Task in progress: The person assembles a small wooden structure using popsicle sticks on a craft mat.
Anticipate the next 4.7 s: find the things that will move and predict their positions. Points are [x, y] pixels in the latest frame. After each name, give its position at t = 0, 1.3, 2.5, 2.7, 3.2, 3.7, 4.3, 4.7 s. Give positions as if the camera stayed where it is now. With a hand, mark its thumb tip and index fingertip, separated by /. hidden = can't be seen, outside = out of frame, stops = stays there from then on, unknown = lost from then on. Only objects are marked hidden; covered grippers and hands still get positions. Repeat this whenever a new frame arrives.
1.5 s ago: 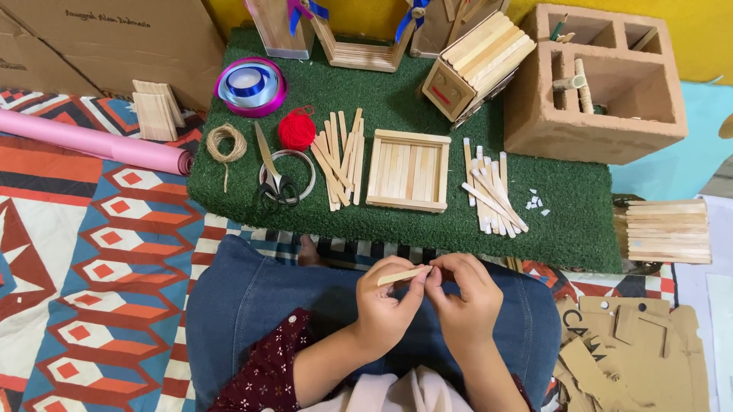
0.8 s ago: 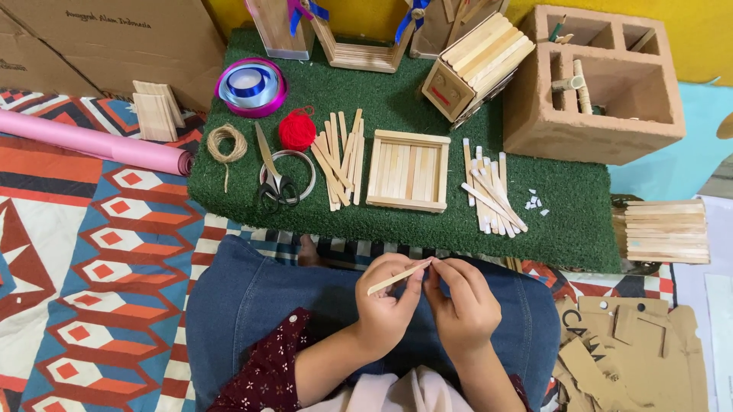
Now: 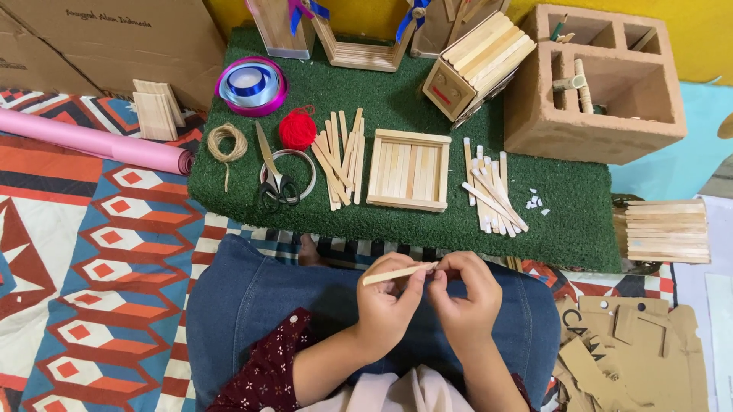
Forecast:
popsicle stick with taped ends: [399, 272] [441, 257] [469, 229] [473, 230] [467, 224] [413, 210] [403, 213] [403, 212]
left hand: [424, 276]/[426, 271] [419, 268]/[427, 255] [400, 189]/[400, 183] [398, 183]/[400, 177] [399, 196]/[401, 190] [399, 210]/[399, 195] [383, 214]/[382, 208] [386, 215]/[382, 210]
right hand: [438, 277]/[440, 271] [543, 212]/[540, 191] [490, 259]/[490, 244] [493, 259]/[493, 246] [486, 254]/[486, 242] [449, 216]/[441, 210] [424, 212]/[418, 211] [426, 212]/[419, 212]

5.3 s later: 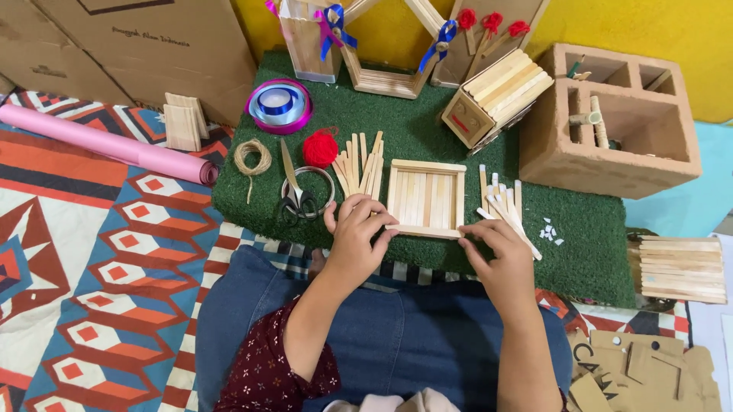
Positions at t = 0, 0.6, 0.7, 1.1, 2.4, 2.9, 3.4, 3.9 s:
popsicle stick with taped ends: [512, 223] [512, 223] [512, 223] [512, 223] [512, 223] [510, 216] [519, 213] [453, 258]
left hand: [398, 227]/[396, 227] [399, 228]/[396, 226] [400, 229]/[397, 223] [396, 232]/[401, 222] [394, 220]/[403, 209] [394, 225]/[400, 214] [401, 236]/[405, 219] [394, 179]/[404, 156]
right hand: [462, 239]/[460, 231] [463, 238]/[460, 232] [462, 240]/[460, 227] [463, 238]/[459, 218] [465, 225]/[463, 216] [521, 231]/[525, 223] [531, 231]/[531, 231] [465, 280]/[472, 276]

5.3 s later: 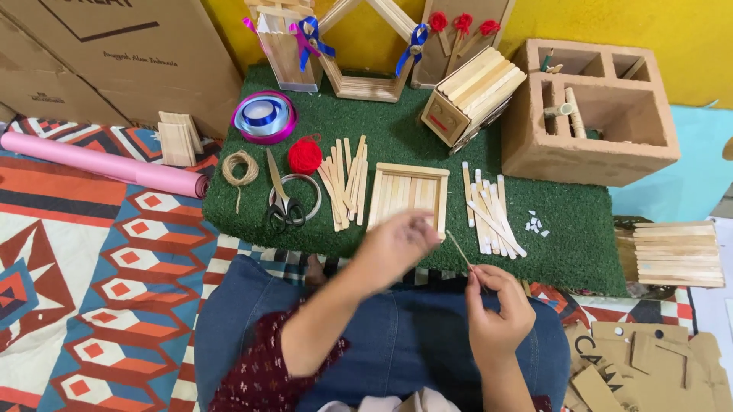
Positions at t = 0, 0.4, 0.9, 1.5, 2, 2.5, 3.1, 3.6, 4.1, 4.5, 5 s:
popsicle stick with taped ends: [460, 252] [434, 267] [440, 294] [438, 297] [437, 298] [433, 301] [433, 301] [434, 302] [433, 301] [435, 298] [441, 304]
left hand: [435, 245]/[433, 214] [432, 272]/[434, 264] [435, 312]/[444, 291] [431, 318]/[439, 304] [430, 321]/[435, 310] [427, 321]/[434, 307] [426, 322]/[434, 309] [429, 324]/[437, 307] [430, 365]/[438, 335] [434, 330]/[440, 290] [436, 324]/[446, 305]
right hand: [472, 279]/[478, 279] [442, 291]/[445, 283] [443, 300]/[451, 282] [445, 308]/[447, 291] [444, 307]/[446, 292] [439, 306]/[442, 293] [441, 311]/[443, 293] [439, 309]/[444, 296] [438, 307]/[443, 296] [439, 304]/[444, 295] [466, 302]/[466, 293]

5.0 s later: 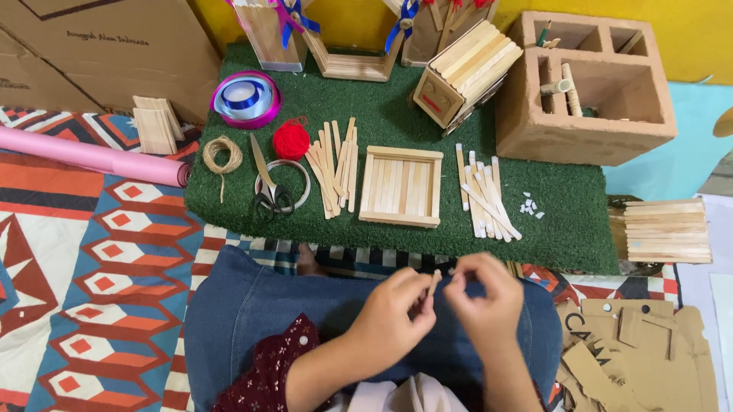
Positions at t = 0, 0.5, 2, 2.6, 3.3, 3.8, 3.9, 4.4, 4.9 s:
popsicle stick with taped ends: [432, 287] [399, 268] [386, 264] [389, 263] [379, 256] [386, 270] [387, 270] [383, 265] [380, 267]
left hand: [427, 307]/[437, 287] [397, 264]/[403, 242] [417, 276]/[418, 272] [412, 275]/[412, 269] [406, 271]/[407, 271] [413, 276]/[413, 277] [413, 277]/[414, 276] [413, 276]/[415, 273] [409, 275]/[410, 267]
right hand: [457, 284]/[457, 274] [541, 208]/[544, 206] [424, 286]/[422, 269] [415, 288]/[419, 267] [432, 281]/[427, 272] [420, 285]/[421, 273] [423, 284]/[422, 275] stops

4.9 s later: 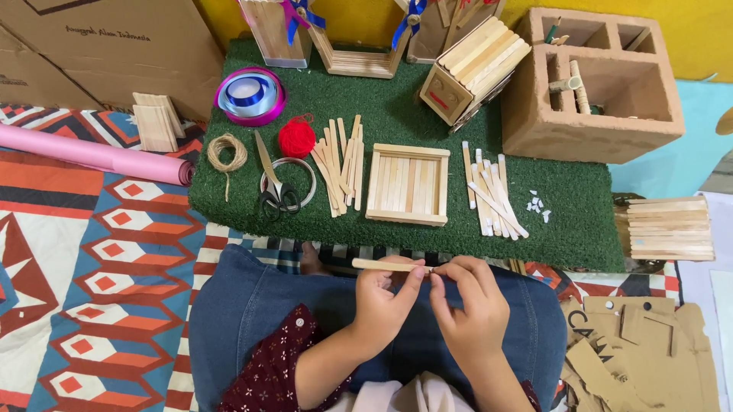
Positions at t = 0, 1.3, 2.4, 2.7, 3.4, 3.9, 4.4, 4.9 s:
popsicle stick with taped ends: [392, 265] [376, 242] [405, 224] [403, 223] stops
left hand: [421, 274]/[422, 266] [365, 236]/[374, 214] [385, 223]/[376, 206] [377, 216]/[375, 207] [375, 213]/[373, 212] [375, 218]/[375, 206] [364, 219]/[377, 207] [367, 214]/[375, 207]
right hand: [436, 280]/[440, 271] [558, 220]/[561, 216] [446, 229]/[444, 225] [442, 225]/[439, 220] [442, 227]/[438, 215] [440, 226]/[437, 217] [447, 222]/[443, 208] [448, 214]/[443, 204]

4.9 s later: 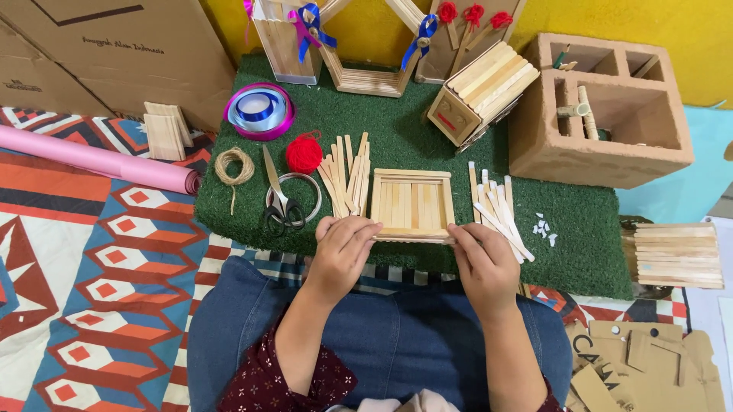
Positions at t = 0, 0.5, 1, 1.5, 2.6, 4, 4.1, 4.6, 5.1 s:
square popsicle stick tray: [412, 206] [414, 209] [424, 219] [430, 220] [430, 213] [425, 219] stops
popsicle stick with taped ends: [412, 233] [415, 238] [436, 252] [455, 253] [465, 208] [462, 211] [462, 211] [459, 218] [460, 220]
left hand: [375, 229]/[384, 222] [381, 237]/[390, 230] [408, 261]/[415, 256] [437, 287]/[447, 265] [426, 269]/[401, 231] [398, 249]/[402, 238] [397, 248]/[401, 236] [387, 245]/[394, 239] [387, 251]/[393, 238]
right hand: [455, 232]/[451, 222] [456, 239]/[453, 230] [472, 243]/[465, 232] [439, 291]/[461, 240] [459, 252]/[463, 224] [458, 247]/[461, 231] [455, 247]/[463, 230] [451, 254]/[462, 238] [486, 264]/[480, 258]

